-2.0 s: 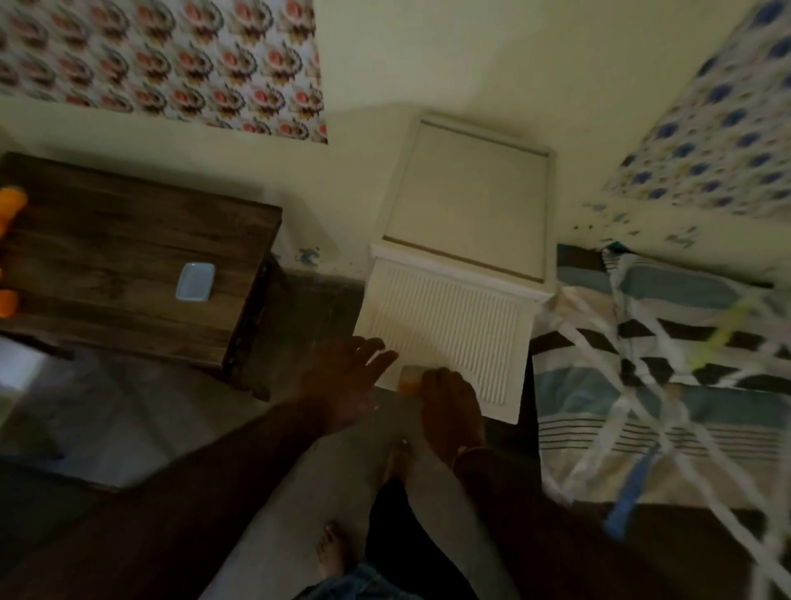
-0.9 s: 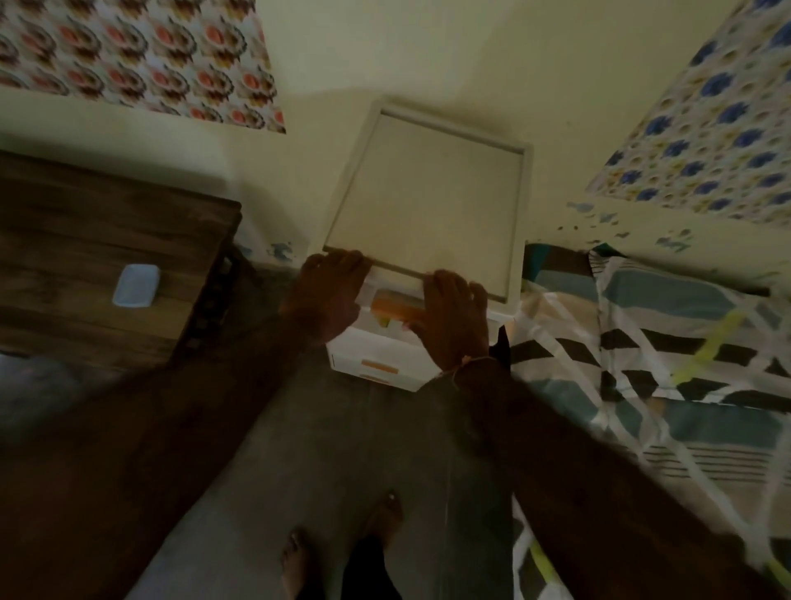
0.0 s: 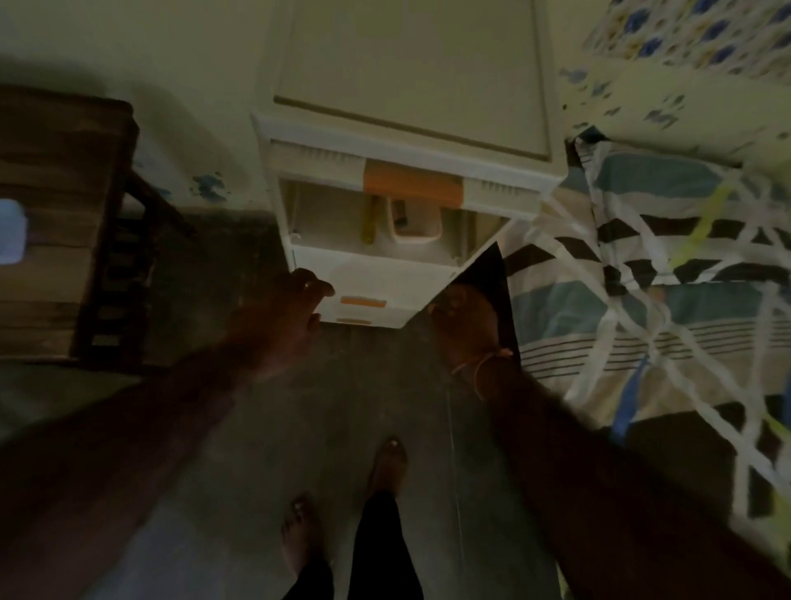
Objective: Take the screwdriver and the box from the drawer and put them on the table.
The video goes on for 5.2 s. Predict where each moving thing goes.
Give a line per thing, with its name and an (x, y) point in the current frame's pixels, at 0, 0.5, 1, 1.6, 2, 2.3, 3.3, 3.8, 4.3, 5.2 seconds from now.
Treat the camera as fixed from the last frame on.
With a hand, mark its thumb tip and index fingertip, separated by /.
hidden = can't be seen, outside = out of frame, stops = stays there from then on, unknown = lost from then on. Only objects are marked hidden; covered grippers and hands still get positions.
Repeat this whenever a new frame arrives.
white ribbed cabinet flap with orange handle: (412, 182) (412, 182) (412, 182) (412, 182) (412, 182) (412, 182) (408, 178) (409, 250) (396, 258) (391, 214)
yellow screwdriver: (370, 220) (367, 224) (365, 227) (313, 269) (356, 48) (393, 9) (401, 77) stops
open cream plastic box with batteries: (415, 219) (422, 220) (417, 228) (375, 285) (438, 112) (475, 74) (466, 61) stops
left hand: (316, 319)/(327, 290) (381, 243)/(389, 226) (348, 253)/(348, 248) (313, 313)/(323, 325) (369, 127)/(363, 120) (391, 72)/(397, 63) (394, 186)/(410, 157) (384, 406)/(375, 361) (382, 351)/(377, 328) (366, 267)/(373, 223)
right hand: (429, 302)/(441, 291) (414, 234)/(435, 216) (421, 251)/(431, 252) (408, 321)/(404, 312) (472, 164)/(470, 162) (503, 102)/(502, 105) (428, 213)/(432, 167) (418, 329)/(422, 316) (392, 367)/(393, 324) (427, 285)/(422, 240)

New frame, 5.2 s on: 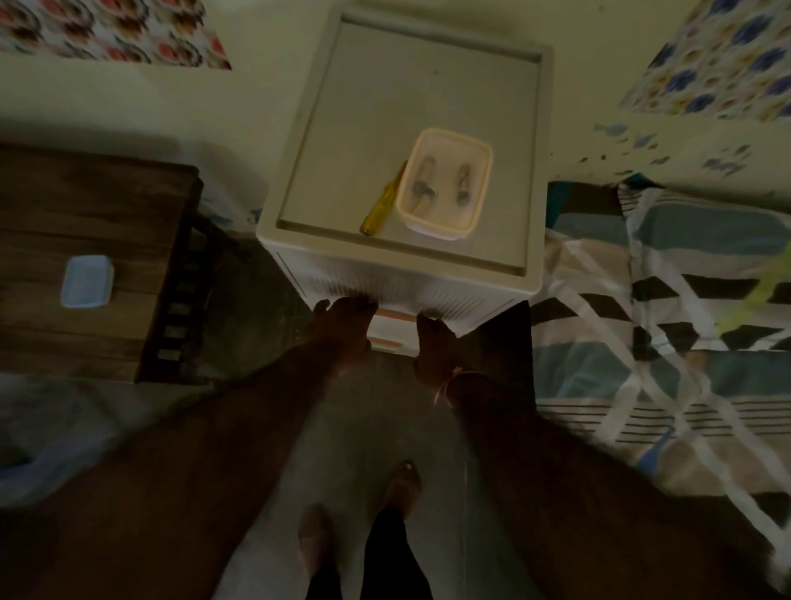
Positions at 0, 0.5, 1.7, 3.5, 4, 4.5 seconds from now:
yellow screwdriver: (386, 199) (386, 199) (344, 172) hidden hidden outside
open cream plastic box with batteries: (445, 182) (445, 182) (422, 173) hidden hidden (39, 290)
left hand: (364, 338)/(376, 296) (333, 336)/(334, 298) (345, 194)/(330, 210) unknown
right hand: (422, 353)/(424, 309) (417, 371)/(425, 307) (431, 186)/(437, 216) unknown

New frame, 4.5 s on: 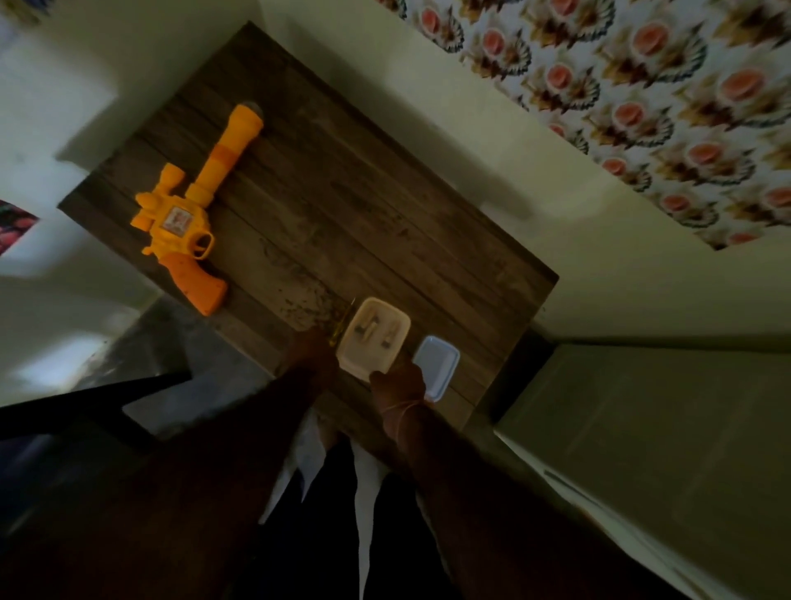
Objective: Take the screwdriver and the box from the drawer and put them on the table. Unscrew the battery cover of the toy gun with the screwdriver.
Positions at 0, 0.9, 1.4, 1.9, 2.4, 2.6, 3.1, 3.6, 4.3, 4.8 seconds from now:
yellow screwdriver: (340, 325) (338, 334) (338, 334) (338, 334) (338, 334) (338, 334) (338, 325) (338, 316) (290, 293) (254, 308)
orange and yellow toy gun: (184, 218) (184, 218) (184, 218) (184, 218) (184, 218) (184, 218) (184, 218) (184, 218) (184, 218) (150, 238)
left hand: (322, 347)/(314, 342) (305, 138)/(299, 135) (269, 138)/(279, 140) (234, 204)/(249, 197) (260, 230)/(278, 208) (232, 249)/(243, 233) (192, 303)/(202, 287) (201, 288)/(222, 269) (178, 253)/(186, 243) (103, 229)/(117, 220)
right hand: (377, 371)/(396, 366) (391, 147)/(430, 105) (335, 174)/(381, 151) (242, 271)/(273, 239) (254, 249)/(277, 224) (245, 279)/(266, 254) (265, 360)/(285, 347) (295, 331)/(321, 316) (267, 314)/(284, 308) (185, 307)/(211, 268)

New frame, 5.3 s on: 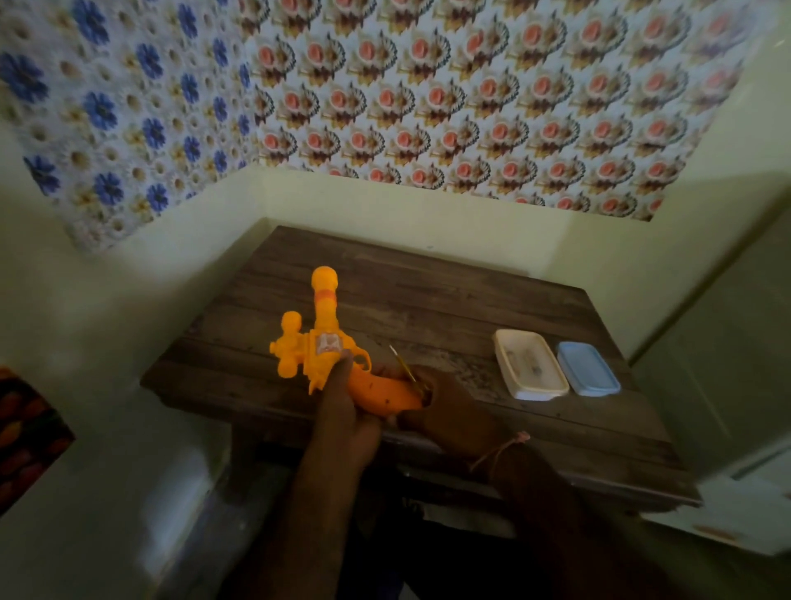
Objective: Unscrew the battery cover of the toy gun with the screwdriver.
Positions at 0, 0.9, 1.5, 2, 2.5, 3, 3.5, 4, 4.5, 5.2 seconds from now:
yellow screwdriver: (410, 375) (468, 387) (430, 394) (427, 392) (427, 387) (418, 383) (417, 384) (418, 384) (413, 378) (409, 374)
orange and yellow toy gun: (328, 343) (330, 336) (335, 333) stops
right hand: (391, 420)/(384, 381) (441, 370)/(426, 375) (405, 388)/(408, 393) (402, 391)/(406, 392) (403, 385)/(409, 382) (400, 376)/(398, 390) (411, 380)/(410, 381) (423, 386)/(406, 379) (400, 371)/(399, 366) (409, 377)/(395, 359)

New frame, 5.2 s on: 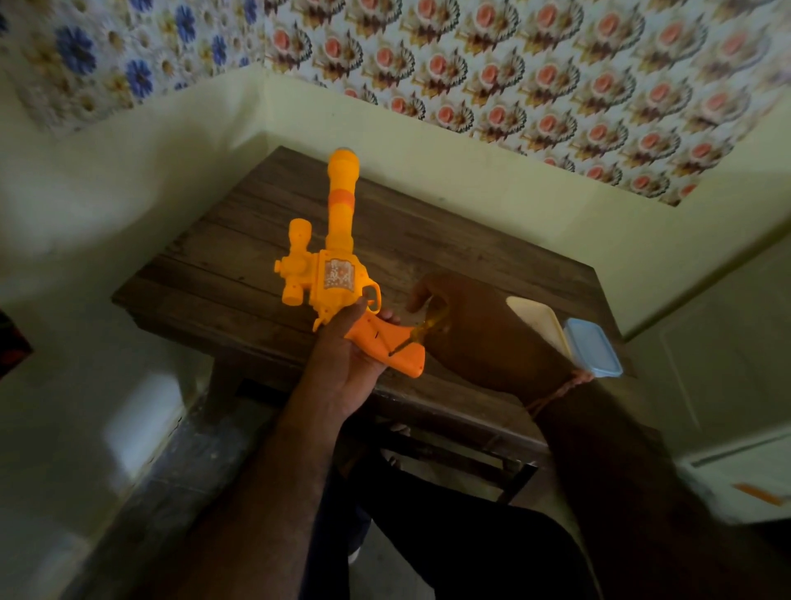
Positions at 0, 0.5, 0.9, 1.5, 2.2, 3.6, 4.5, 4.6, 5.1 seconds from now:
right hand: (423, 334)/(411, 312) (411, 325)/(406, 305) (422, 329)/(410, 312) (421, 324)/(405, 310) (420, 326)/(405, 307) (416, 309)/(406, 303) (411, 310)/(401, 293) (411, 316)/(402, 292) (401, 297)/(408, 295)

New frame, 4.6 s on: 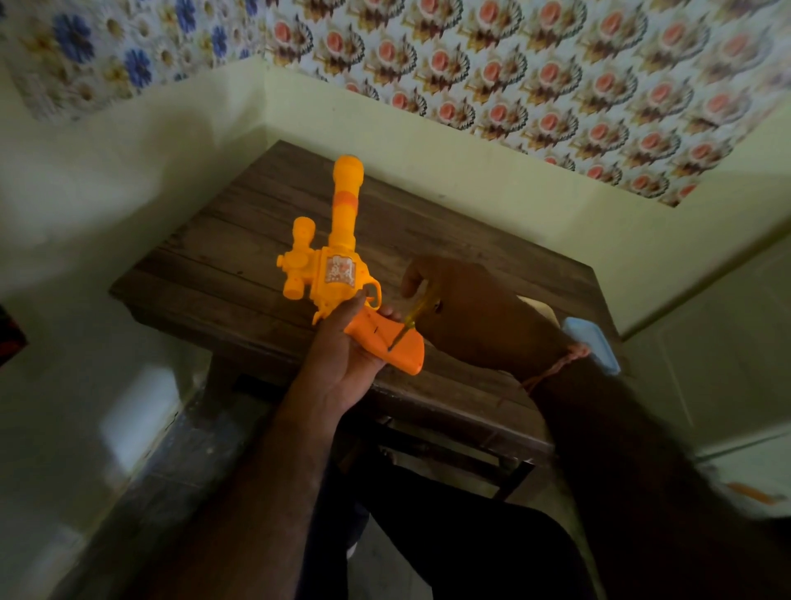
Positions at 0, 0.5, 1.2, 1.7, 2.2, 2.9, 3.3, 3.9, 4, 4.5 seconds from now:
right hand: (412, 312)/(403, 288) (402, 293)/(409, 291) (399, 311)/(401, 292) (414, 308)/(414, 295) (413, 308)/(410, 291) (432, 289)/(424, 258) (424, 279)/(439, 248) (434, 283)/(418, 248) (442, 288)/(419, 252) (425, 280)/(423, 278)

